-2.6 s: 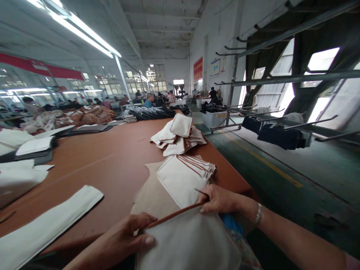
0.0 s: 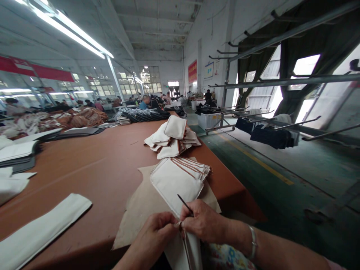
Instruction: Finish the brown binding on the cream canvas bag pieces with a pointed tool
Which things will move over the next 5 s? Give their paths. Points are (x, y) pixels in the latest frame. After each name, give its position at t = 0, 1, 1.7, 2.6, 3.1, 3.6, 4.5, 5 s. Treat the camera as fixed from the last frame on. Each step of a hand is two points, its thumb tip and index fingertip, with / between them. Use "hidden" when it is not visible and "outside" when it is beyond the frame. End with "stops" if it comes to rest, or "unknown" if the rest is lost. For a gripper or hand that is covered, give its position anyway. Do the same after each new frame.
pointed metal tool: (186, 205) hidden (196, 208) (198, 212) (191, 160) (188, 134) (188, 170) (185, 196)
cream canvas pouch with brown binding: (184, 252) (185, 257) (193, 255) (191, 259) (164, 165) (153, 127) (159, 134) (159, 134)
cream canvas pouch with brown binding: (175, 185) (175, 185) (175, 185) (175, 185) (175, 185) (175, 185) (170, 199) (165, 224)
left hand: (179, 229)/(177, 237) (182, 220)/(179, 242) (187, 229)/(175, 248) (184, 231)/(176, 256) unknown
right hand: (185, 227)/(185, 227) (194, 241)/(189, 244) (188, 227)/(199, 236) (185, 243)/(191, 247) (151, 267)/(149, 266) (174, 131)/(175, 132) (183, 175)/(183, 173) (172, 225)/(175, 220)

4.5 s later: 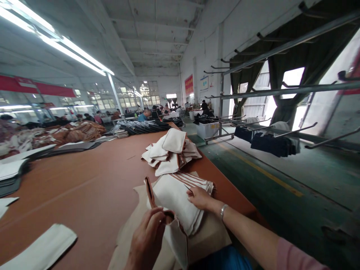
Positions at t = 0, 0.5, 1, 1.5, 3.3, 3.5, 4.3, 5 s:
pointed metal tool: (190, 191) (192, 243) (191, 258) outside outside (209, 267) (205, 243) (198, 242)
cream canvas pouch with brown binding: (172, 232) outside outside outside outside outside outside outside
stack of cream canvas pouches: (183, 199) (182, 208) stops
right hand: (186, 197)/(185, 194) outside outside outside outside outside outside outside/(192, 262)

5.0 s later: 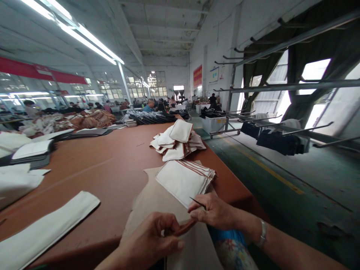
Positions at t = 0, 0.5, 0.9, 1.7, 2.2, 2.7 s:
pointed metal tool: (199, 203) (200, 212) (200, 218) (200, 215) (212, 224) (203, 215)
cream canvas pouch with brown binding: (190, 248) (190, 256) (192, 256) (197, 257) (195, 256) (202, 256)
left hand: (184, 243)/(174, 246) (188, 250)/(180, 249) (192, 240)/(183, 247) (186, 239)/(179, 248) (191, 228)/(180, 247) (197, 236)/(185, 254)
right hand: (192, 219)/(193, 216) (191, 247)/(191, 239) (192, 236)/(192, 240) (194, 237)/(192, 238) (199, 239)/(199, 246) (196, 236)/(206, 245)

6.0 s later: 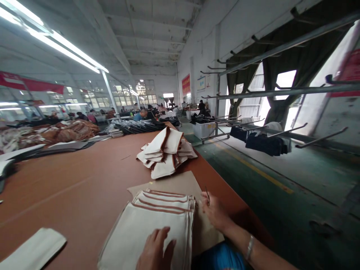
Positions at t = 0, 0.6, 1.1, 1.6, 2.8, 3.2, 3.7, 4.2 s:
pointed metal tool: (208, 197) (194, 209) (185, 214) (179, 220) outside outside outside outside
cream canvas pouch with brown binding: hidden (145, 237) (144, 245) outside outside outside outside outside
right hand: (198, 203)/(197, 198) (194, 218)/(189, 213) (189, 225)/(186, 217) (186, 230)/(182, 224) outside outside outside outside

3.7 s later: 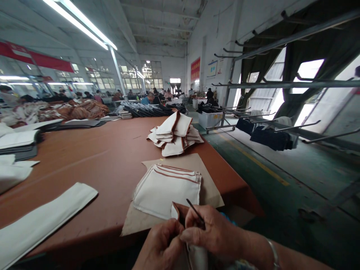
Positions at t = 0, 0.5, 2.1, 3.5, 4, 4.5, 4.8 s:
pointed metal tool: (196, 211) (198, 216) (200, 220) (203, 215) (197, 219) (195, 220) (195, 222)
cream canvas pouch with brown binding: (187, 241) (189, 243) (195, 242) (190, 253) (189, 267) outside outside
left hand: (185, 235)/(183, 247) (186, 234)/(183, 246) (192, 246)/(184, 259) outside outside/(177, 262) (184, 269)/(178, 267) (181, 261)/(181, 261)
right hand: (186, 237)/(191, 235) (194, 236)/(191, 238) (195, 243)/(205, 248) (207, 229)/(202, 224) (189, 258)/(189, 247) (186, 249)/(186, 251) (185, 257)/(187, 248)

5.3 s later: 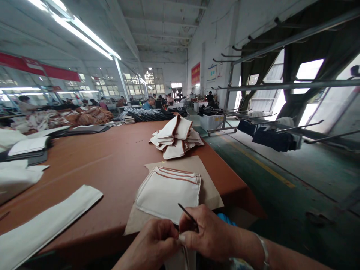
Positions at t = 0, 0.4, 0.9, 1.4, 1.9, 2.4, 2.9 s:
pointed metal tool: (188, 214) (189, 209) (191, 209) (192, 208) (193, 215) (195, 210) (193, 215)
cream canvas pouch with brown binding: (181, 257) (182, 253) (185, 249) (189, 251) (189, 252) (190, 255) (191, 259)
left hand: (177, 245)/(176, 249) (178, 242)/(177, 246) (173, 238)/(175, 237) (176, 237)/(184, 240) (177, 230)/(178, 239) (180, 235)/(186, 244) (174, 240)/(182, 241)
right hand: (186, 238)/(183, 236) (184, 237)/(180, 233) (189, 235)/(185, 236) (188, 236)/(184, 233) (191, 243)/(189, 242) (192, 242)/(190, 237) (189, 248)/(190, 246)

